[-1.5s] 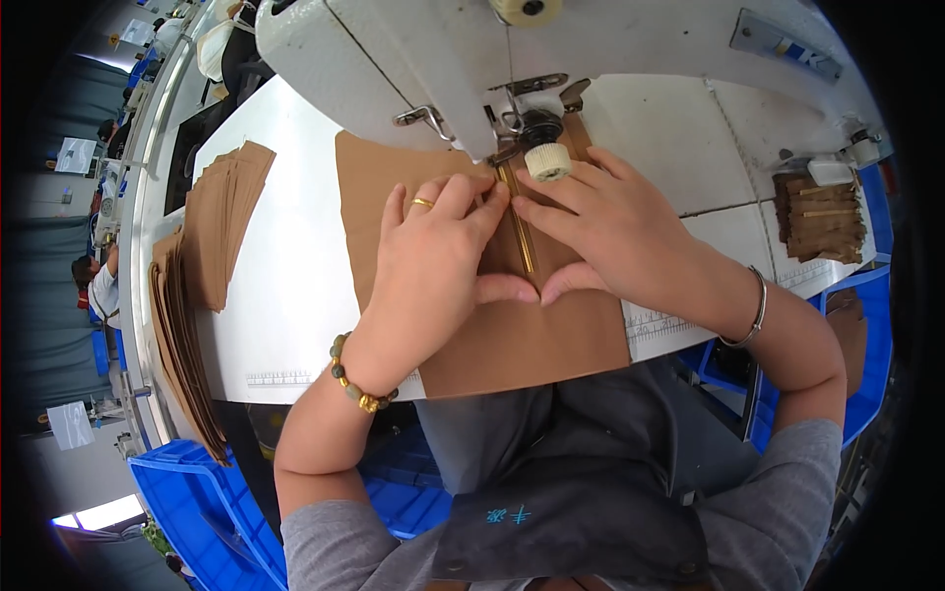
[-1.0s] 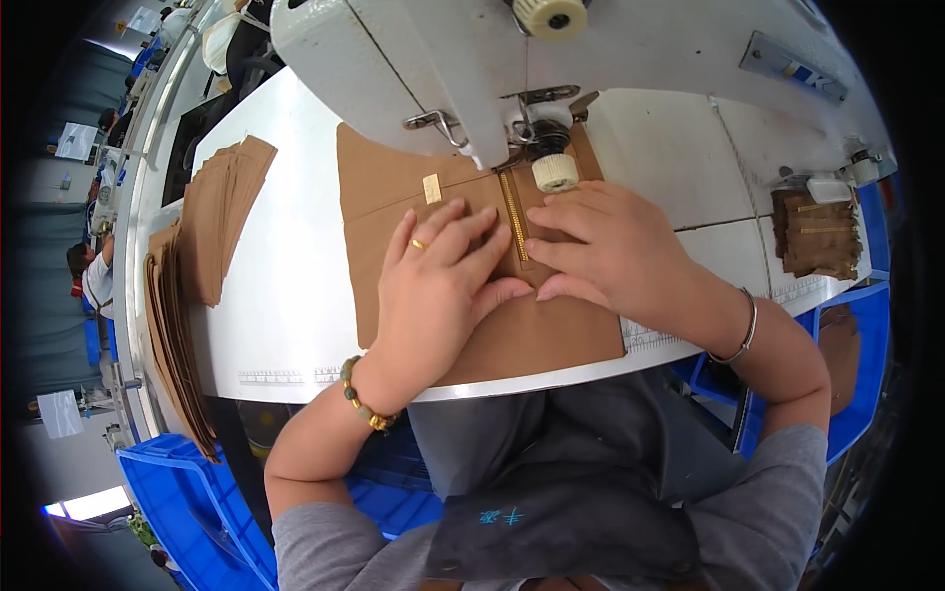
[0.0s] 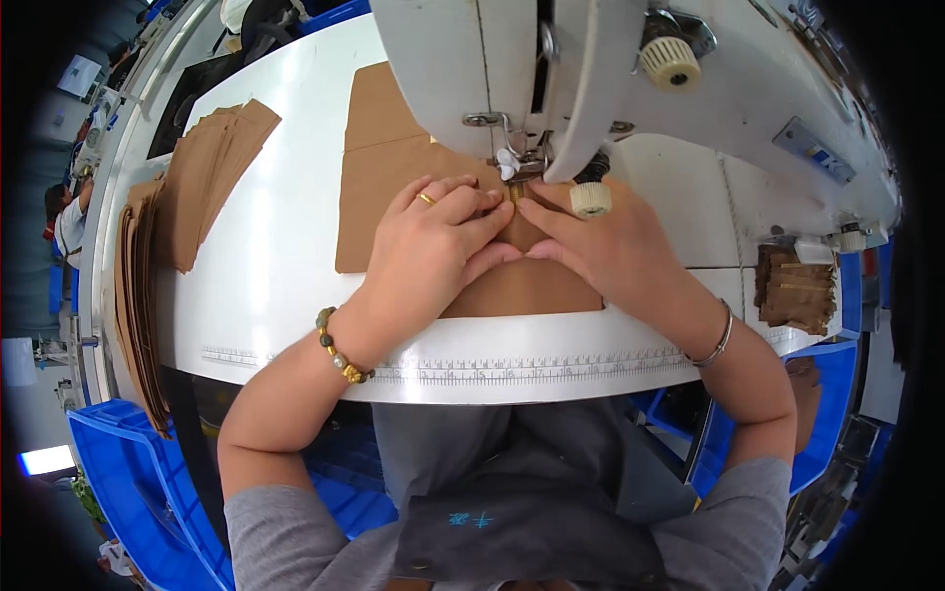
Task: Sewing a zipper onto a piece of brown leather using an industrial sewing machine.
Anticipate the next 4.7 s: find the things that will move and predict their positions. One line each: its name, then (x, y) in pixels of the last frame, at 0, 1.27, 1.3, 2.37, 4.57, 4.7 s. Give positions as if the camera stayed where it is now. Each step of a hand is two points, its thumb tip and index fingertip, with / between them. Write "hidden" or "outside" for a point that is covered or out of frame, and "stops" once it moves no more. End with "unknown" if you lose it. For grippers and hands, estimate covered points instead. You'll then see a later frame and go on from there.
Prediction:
brown leather panel with gold zipper: (467, 173) (448, 160) (448, 160) (448, 153) (464, 168) (464, 167)
right hand: (536, 259)/(532, 209) (540, 257)/(532, 203) (540, 255)/(533, 202) (541, 247)/(529, 189) unknown

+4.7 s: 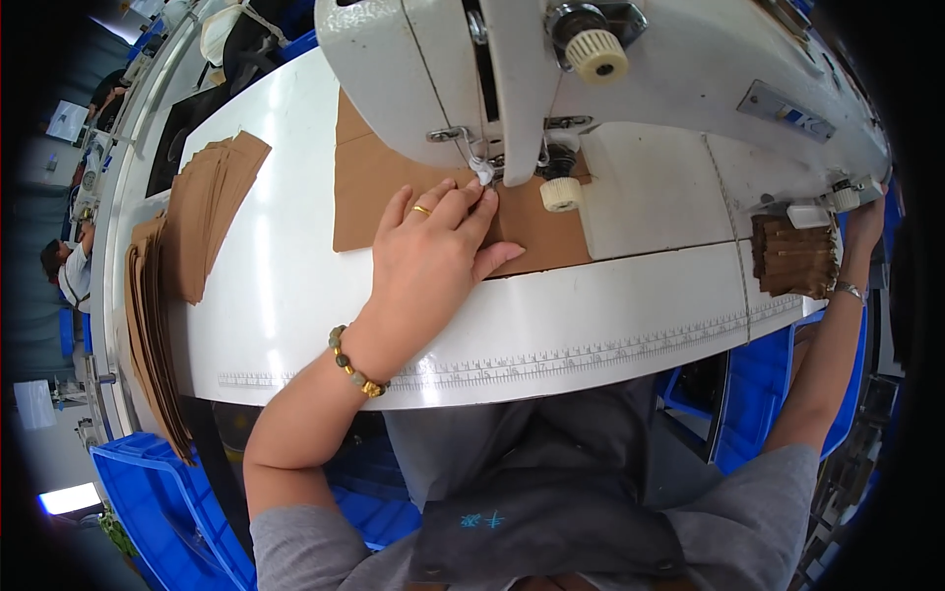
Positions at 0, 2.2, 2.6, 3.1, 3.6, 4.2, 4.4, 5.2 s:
brown leather panel with gold zipper: (450, 176) (594, 184) (606, 202) (577, 211) (553, 196) (525, 194) (509, 190) (515, 191)
left hand: (510, 252)/(484, 198) (527, 226)/(543, 195) (545, 258)/(571, 206) (470, 265)/(500, 225) (473, 245)/(484, 232) (459, 379)/(467, 337) (445, 291)/(439, 241) (452, 169)/(450, 123)

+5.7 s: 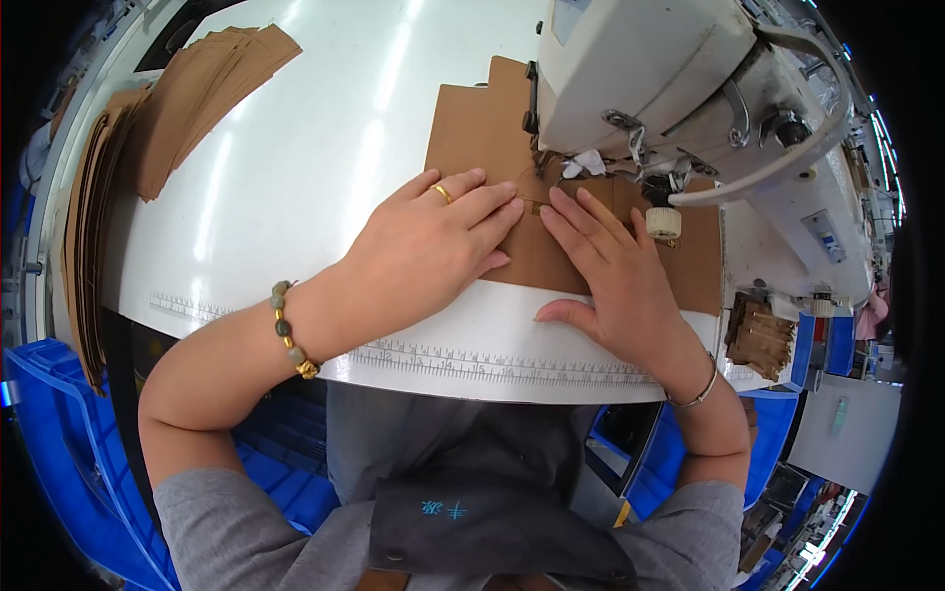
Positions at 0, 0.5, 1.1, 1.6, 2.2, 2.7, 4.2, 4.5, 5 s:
brown leather panel with gold zipper: (569, 195) (570, 185) (585, 192) (585, 190) (582, 188) (596, 198) (610, 198) stops
left hand: (494, 256)/(513, 207) (517, 246)/(531, 196) (528, 244)/(534, 196) (529, 238)/(532, 201) (527, 239)/(535, 195) (508, 240)/(525, 192) (506, 230)/(515, 192) (507, 227)/(513, 195) (511, 221)/(508, 193)
right hand: (534, 314)/(553, 214) (550, 305)/(564, 194) (878, 267)/(872, 263) (858, 298)/(855, 284) (878, 279)/(871, 272) unknown

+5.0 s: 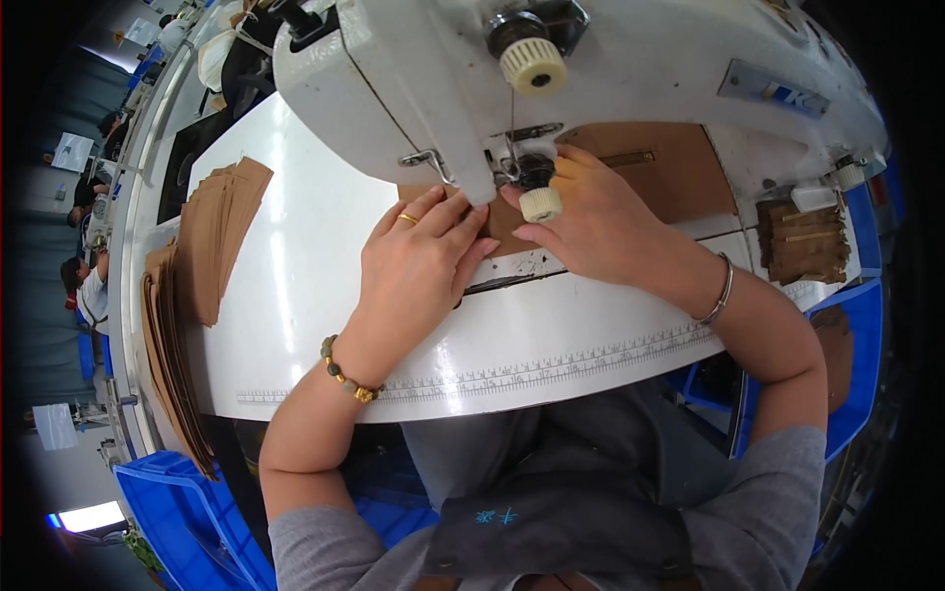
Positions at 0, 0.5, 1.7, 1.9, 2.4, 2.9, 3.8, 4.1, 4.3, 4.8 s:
brown leather panel with gold zipper: (576, 180) (575, 285) (563, 305) (559, 306) (562, 306) (565, 302) (556, 287) (557, 284) (557, 284) (593, 275)
left hand: (485, 242)/(474, 218) (477, 259)/(474, 221) (501, 295)/(486, 223) (503, 299)/(487, 223) (510, 302)/(489, 221) (510, 300)/(488, 217) (460, 374)/(455, 359) (514, 391)/(515, 375) (508, 395)/(517, 378) (538, 414)/(536, 375)
right hand: (521, 238)/(515, 197) (546, 287)/(544, 251) (529, 289)/(534, 215) (530, 293)/(535, 217) (537, 318)/(519, 217) (539, 311)/(517, 215) (603, 416)/(561, 374) (603, 416)/(560, 375) (601, 421)/(556, 378) (721, 263)/(689, 259)

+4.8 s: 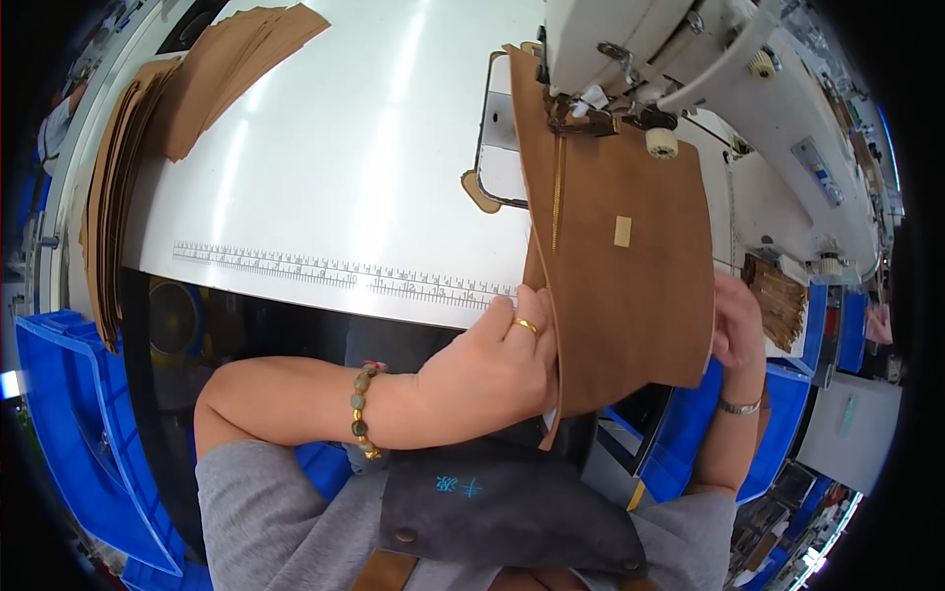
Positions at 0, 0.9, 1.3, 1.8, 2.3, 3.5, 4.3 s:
brown leather panel with gold zipper: (608, 244) (608, 246) (603, 249) (574, 252) (576, 247) (576, 236) (580, 197)
left hand: (523, 355)/(537, 314) (518, 345)/(524, 310) (505, 358)/(523, 317) (478, 372)/(508, 342) (499, 297)/(525, 235) (513, 317)/(538, 224) (532, 221)/(538, 140)
right hand: (708, 283)/(681, 270) (631, 246)/(622, 226) (717, 221)/(716, 201) (525, 358)/(527, 298) (528, 356)/(537, 312) (540, 332)/(561, 234) (544, 234)/(563, 157)

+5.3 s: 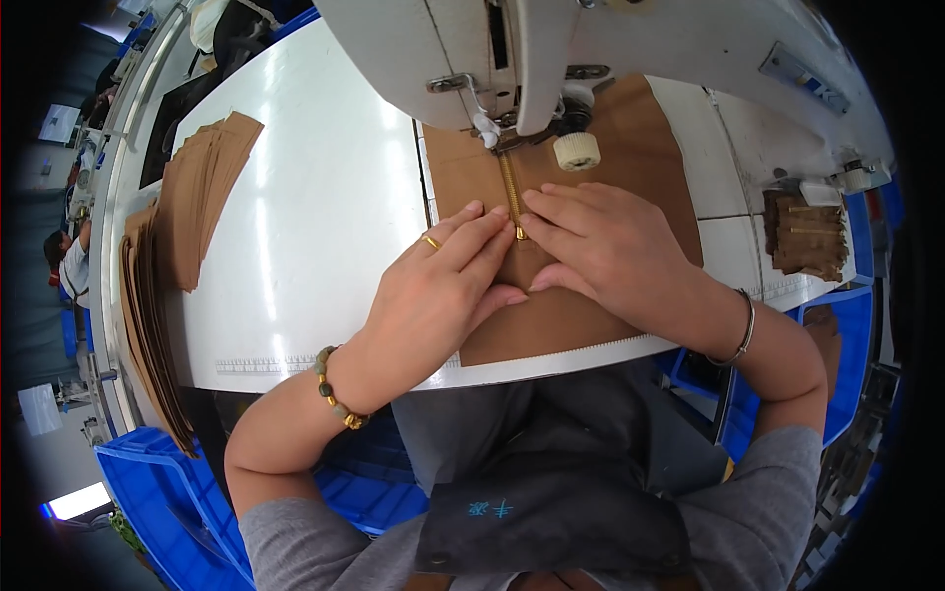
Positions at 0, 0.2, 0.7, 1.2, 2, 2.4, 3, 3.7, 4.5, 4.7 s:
brown leather panel with gold zipper: (554, 199) (551, 188) (548, 160) (540, 150) (535, 152) (524, 149) (526, 133) (546, 149) stops
left hand: (510, 298)/(506, 225) (509, 287)/(505, 215) (503, 225)/(492, 165) (505, 222)/(496, 171) (471, 215)/(490, 176) (406, 174)/(413, 141) (493, 204)/(494, 185) (409, 190)/(410, 158) (503, 244)/(491, 177) (503, 238)/(489, 174)
right hand: (544, 284)/(531, 223) (540, 270)/(531, 208) (532, 222)/(527, 171) (535, 220)/(523, 165) (536, 276)/(518, 233) (546, 212)/(539, 190) (557, 166)/(565, 167) (526, 233)/(512, 187) (522, 220)/(517, 186) (521, 217)/(522, 187)

